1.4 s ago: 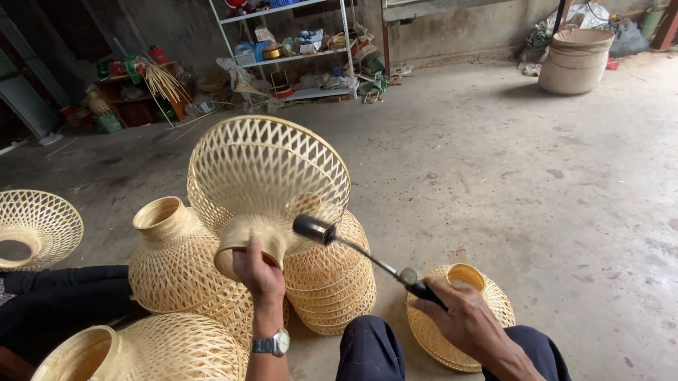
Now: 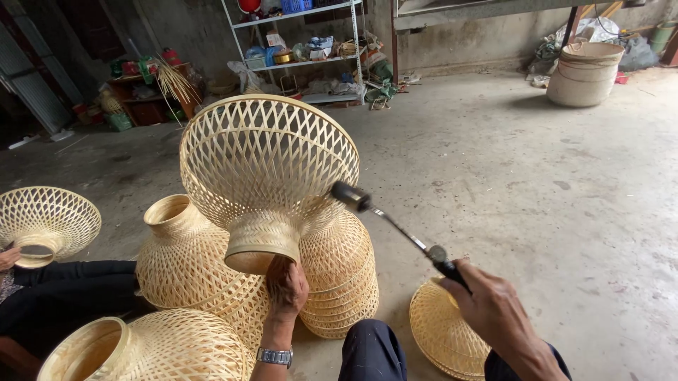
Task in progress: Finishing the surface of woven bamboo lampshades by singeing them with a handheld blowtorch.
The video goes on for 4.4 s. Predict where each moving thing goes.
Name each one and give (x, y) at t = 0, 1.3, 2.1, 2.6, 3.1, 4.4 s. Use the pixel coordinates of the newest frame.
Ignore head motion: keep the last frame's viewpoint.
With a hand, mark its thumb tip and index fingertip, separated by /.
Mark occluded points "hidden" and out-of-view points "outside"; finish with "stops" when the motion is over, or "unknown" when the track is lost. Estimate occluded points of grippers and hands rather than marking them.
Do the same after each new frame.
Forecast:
flared woven bamboo lampshade: (269, 178) (270, 181) (291, 185) (297, 188) (301, 189) (281, 174)
gas blowtorch with green hose: (405, 233) (435, 255) (419, 261) (445, 247) (426, 257) (433, 215)
left hand: (299, 267)/(293, 264) (240, 239)/(234, 231) (250, 227)/(254, 225) (239, 231)/(245, 223) (270, 233)/(274, 243) (280, 245)/(278, 248)
right hand: (447, 285)/(447, 279) (469, 310)/(472, 290) (461, 310)/(464, 299) (471, 303)/(475, 295) (467, 311)/(469, 292) (465, 268)/(468, 265)

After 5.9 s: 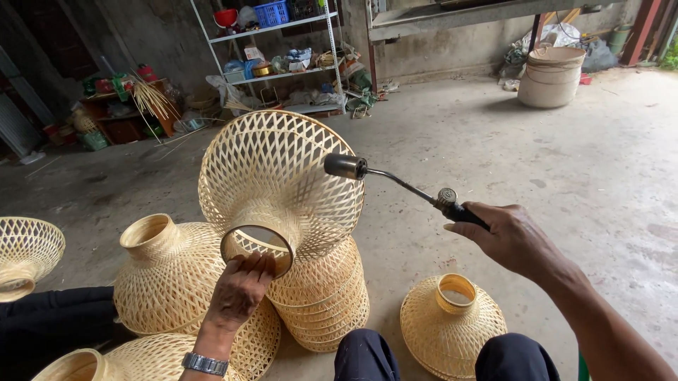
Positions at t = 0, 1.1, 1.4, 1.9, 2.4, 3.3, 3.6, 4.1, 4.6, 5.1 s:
flared woven bamboo lampshade: (280, 188) (353, 222) (385, 246) (407, 274) (317, 210) (275, 185) (272, 185) (266, 181) (290, 183) (284, 211)
gas blowtorch with green hose: (409, 187) (452, 141) (440, 159) (422, 181) (442, 230) (385, 268) (375, 262) (374, 250) (402, 211) (397, 242)
left hand: (263, 274)/(270, 256) (321, 342)/(327, 331) (349, 328)/(354, 322) (341, 312)/(372, 317) (281, 264)/(281, 253) (293, 264)/(292, 260) (291, 263)/(285, 255) (281, 266)/(283, 258) (276, 274)/(280, 256) (301, 266)/(288, 266)
right hand: (451, 228)/(455, 224) (468, 181)/(466, 189) (455, 195)/(460, 210) (441, 219)/(449, 232) (480, 290)/(477, 277) (429, 321)/(429, 297) (418, 309)/(418, 283) (433, 293)/(429, 266) (457, 256)/(454, 241) (466, 285)/(456, 253)

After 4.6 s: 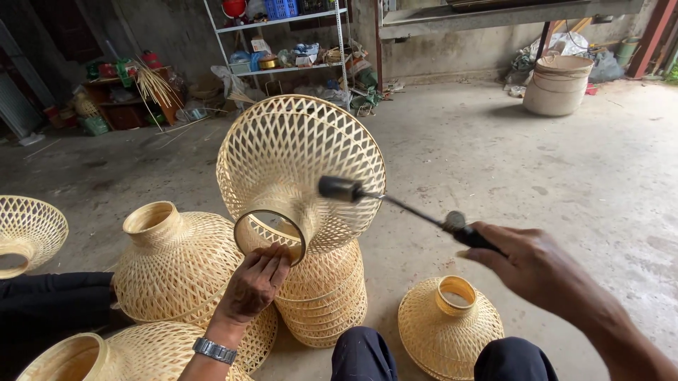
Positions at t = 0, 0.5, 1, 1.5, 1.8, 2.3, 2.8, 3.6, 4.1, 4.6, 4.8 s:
flared woven bamboo lampshade: (298, 178) (291, 205) (295, 209) (321, 217) (323, 221) (311, 232) (278, 216) (287, 233) (306, 250) (321, 256) (344, 265)
gas blowtorch with green hose: (411, 211) (405, 241) (411, 216) (482, 198) (500, 189) (486, 187) (492, 250) (473, 209) (470, 196) (462, 191) (433, 180)
left hand: (279, 268)/(285, 250) (305, 261)/(292, 260) (302, 272)/(293, 254) (278, 258)/(278, 258) (252, 251)/(260, 241) (257, 265)/(265, 259) (247, 265)/(258, 263) (269, 294)/(283, 292) (280, 349)/(295, 346) (292, 345)/(309, 341) (301, 325)/(317, 322)
right hand: (465, 258)/(461, 243) (472, 287)/(463, 255) (460, 260)/(463, 245) (530, 236)/(540, 235) (569, 233)/(561, 221) (531, 224)/(534, 226) (543, 289)/(544, 292) (511, 242)/(515, 249) (504, 229)/(509, 239) (496, 221)/(505, 234) (466, 209)/(480, 220)

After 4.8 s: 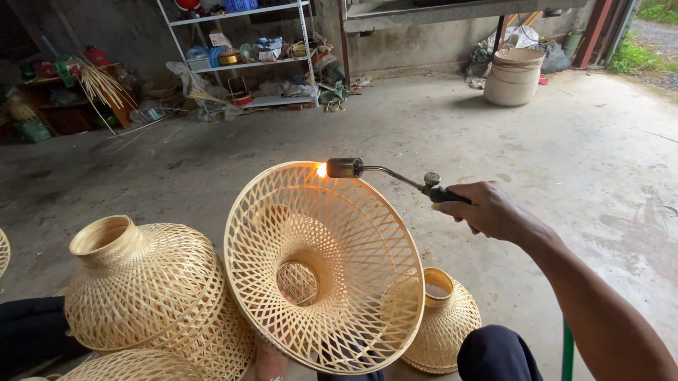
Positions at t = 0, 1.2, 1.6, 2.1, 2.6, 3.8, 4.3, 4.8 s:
flared woven bamboo lampshade: (321, 269) (340, 258) (310, 245) (284, 229) (274, 224) (347, 260) (352, 289) (390, 311)
gas blowtorch with green hose: (403, 179) (357, 219) (398, 242) (445, 270) (457, 263) (393, 227) (447, 211) (468, 208)
left hand: (280, 336)/(297, 331) (282, 295)/(288, 292) (256, 285)/(263, 278) (235, 277)/(241, 266) (229, 273)/(231, 265) (282, 280)/(294, 273) outside unknown
right hand: (437, 206)/(451, 217) (406, 247)/(403, 232) (457, 265)/(453, 243) (503, 294)/(501, 275) (502, 285)/(505, 282) (430, 263)/(433, 260) (454, 263)/(472, 271) (472, 264)/(484, 268)

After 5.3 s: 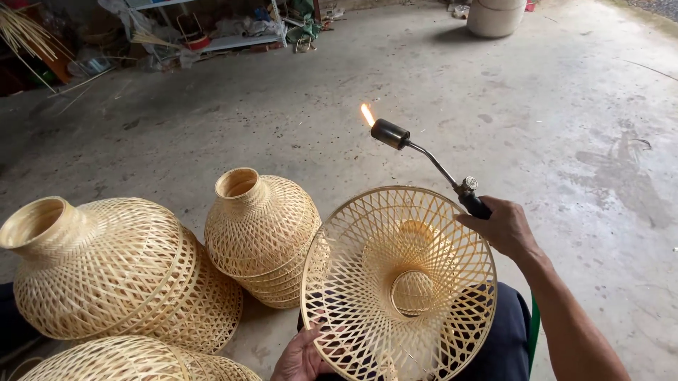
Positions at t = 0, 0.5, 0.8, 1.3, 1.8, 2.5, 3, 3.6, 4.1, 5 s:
flared woven bamboo lampshade: (399, 284) (396, 254) (387, 247) (393, 241) (374, 229) (336, 200) (326, 192) (346, 191) (329, 188) (331, 182)
gas blowtorch with green hose: (436, 164) (369, 244) (369, 240) (395, 216) (443, 224) (440, 247) (429, 238) (392, 185) (432, 228) (405, 206)
left hand: (310, 326)/(325, 314) (338, 324)/(339, 300) (339, 321)/(337, 297) (342, 317)/(346, 292) (350, 313)/(342, 286) (333, 293)/(312, 265) (327, 286)/(297, 256) (333, 287)/(317, 255) (304, 277)/(287, 248) (291, 272)/(285, 249)
right hand: (459, 217)/(471, 212) (405, 277)/(416, 275) (397, 279)/(410, 275) (422, 265)/(431, 249) (455, 276)/(468, 262) (465, 291)/(478, 278) (457, 281)/(468, 270) (423, 235)/(430, 216) (466, 276)/(476, 258) (437, 259)/(447, 238)

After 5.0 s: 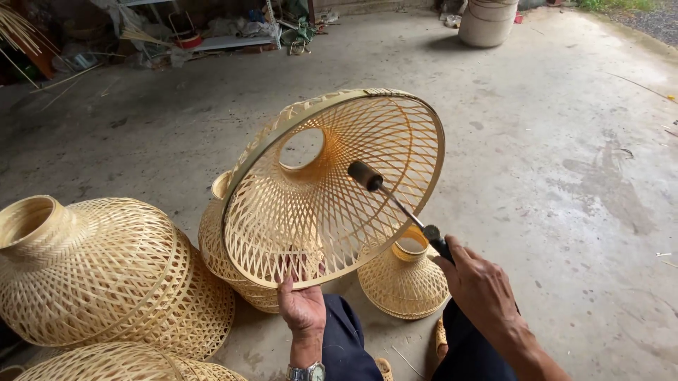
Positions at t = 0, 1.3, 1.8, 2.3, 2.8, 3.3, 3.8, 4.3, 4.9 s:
flared woven bamboo lampshade: (329, 184) (352, 191) (356, 200) (363, 204) (371, 193) (370, 181) (319, 174) (305, 177) (289, 184)
gas blowtorch with green hose: (405, 211) (395, 193) (387, 218) (376, 216) (359, 244) (356, 255) (377, 255) (389, 274) (400, 271)
left hand: (288, 276)/(281, 252) (304, 280)/(302, 259) (304, 283)/(300, 263) (309, 283)/(302, 263) (292, 273)/(307, 254) (283, 265)/(301, 244) (254, 276)/(271, 247) (237, 280)/(244, 249) (234, 288)/(231, 259)
right hand: (436, 263)/(446, 243) (425, 252)/(435, 222) (415, 266)/(427, 243) (406, 265)/(414, 238) (403, 286)/(404, 264) (399, 299)/(401, 274) (413, 303)/(416, 278) (434, 316)/(436, 289) (437, 314)/(444, 289)

